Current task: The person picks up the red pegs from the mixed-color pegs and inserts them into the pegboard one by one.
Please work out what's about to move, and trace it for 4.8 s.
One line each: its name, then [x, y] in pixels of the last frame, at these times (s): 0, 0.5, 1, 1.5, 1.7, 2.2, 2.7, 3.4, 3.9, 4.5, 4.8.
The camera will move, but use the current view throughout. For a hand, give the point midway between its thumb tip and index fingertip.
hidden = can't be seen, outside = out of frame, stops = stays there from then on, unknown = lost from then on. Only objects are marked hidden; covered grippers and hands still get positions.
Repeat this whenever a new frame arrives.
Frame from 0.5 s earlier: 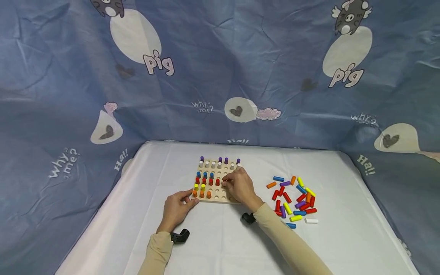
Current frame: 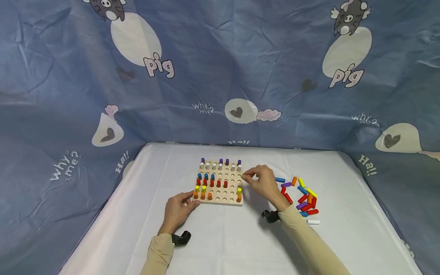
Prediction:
red peg: [289, 199] [289, 199] [287, 196] [287, 195] [287, 195] hidden hidden [257, 178] [238, 182] [233, 185] [234, 185]
right hand: [239, 176] [280, 191] [280, 195] [280, 196] [279, 197] [285, 190] [280, 181] [255, 176] [236, 179] [231, 182] [231, 183]

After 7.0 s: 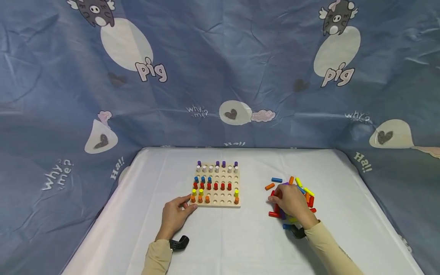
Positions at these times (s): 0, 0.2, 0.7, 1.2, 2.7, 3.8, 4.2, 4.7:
red peg: [272, 196] [271, 196] [269, 194] [269, 196] [250, 183] [236, 187] stops
right hand: [268, 199] [266, 199] [264, 191] [262, 194] [247, 181] [232, 184] stops

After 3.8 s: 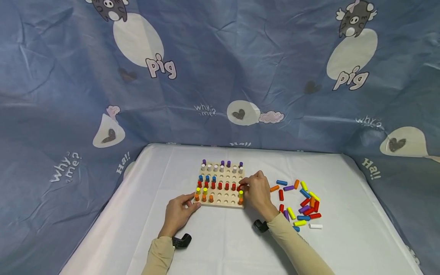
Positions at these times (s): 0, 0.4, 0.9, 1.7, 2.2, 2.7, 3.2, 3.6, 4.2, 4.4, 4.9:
red peg: [281, 195] [281, 195] [281, 195] [281, 195] [281, 195] [281, 195] [281, 192] [279, 188] [262, 172] [253, 168] [230, 164]
right hand: [237, 185] [240, 186] [238, 184] [235, 185] [242, 182] [276, 189] [272, 194] [272, 186] [259, 170] [248, 164] [227, 160]

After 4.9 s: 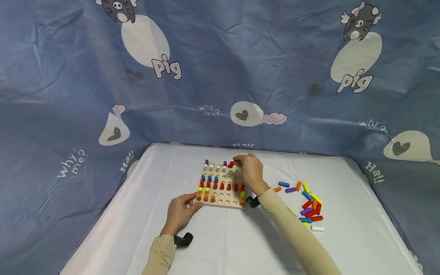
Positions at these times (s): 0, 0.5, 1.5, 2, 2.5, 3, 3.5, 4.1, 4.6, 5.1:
red peg: [232, 164] [214, 167] [207, 170] [208, 171] stops
right hand: [230, 160] [211, 165] [203, 169] [202, 168] [202, 170] [197, 171] [197, 170] [238, 177] [277, 206] [273, 208]

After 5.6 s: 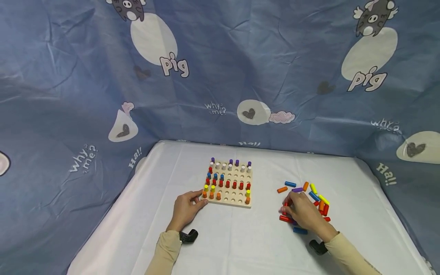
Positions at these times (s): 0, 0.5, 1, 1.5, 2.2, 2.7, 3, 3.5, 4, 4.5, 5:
red peg: [286, 207] [280, 201] [259, 177] [238, 168] [216, 169] stops
right hand: [278, 207] [275, 194] [254, 174] [234, 166] [213, 166] [214, 168] [213, 169] [212, 169] [221, 168] [263, 199] [277, 217]

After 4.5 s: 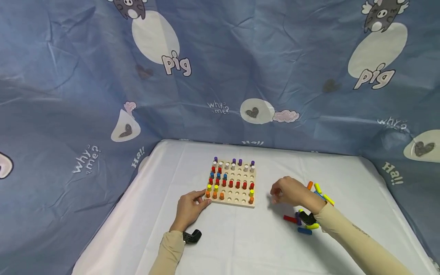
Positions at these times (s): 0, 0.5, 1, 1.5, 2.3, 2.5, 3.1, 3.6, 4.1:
red peg: [290, 219] [290, 219] [281, 210] [269, 196] [243, 175] [239, 172] [232, 166] [230, 171] [226, 169]
right hand: [267, 198] [280, 217] [274, 213] [262, 192] [239, 173] [235, 170] [229, 163] [227, 166] [223, 167]

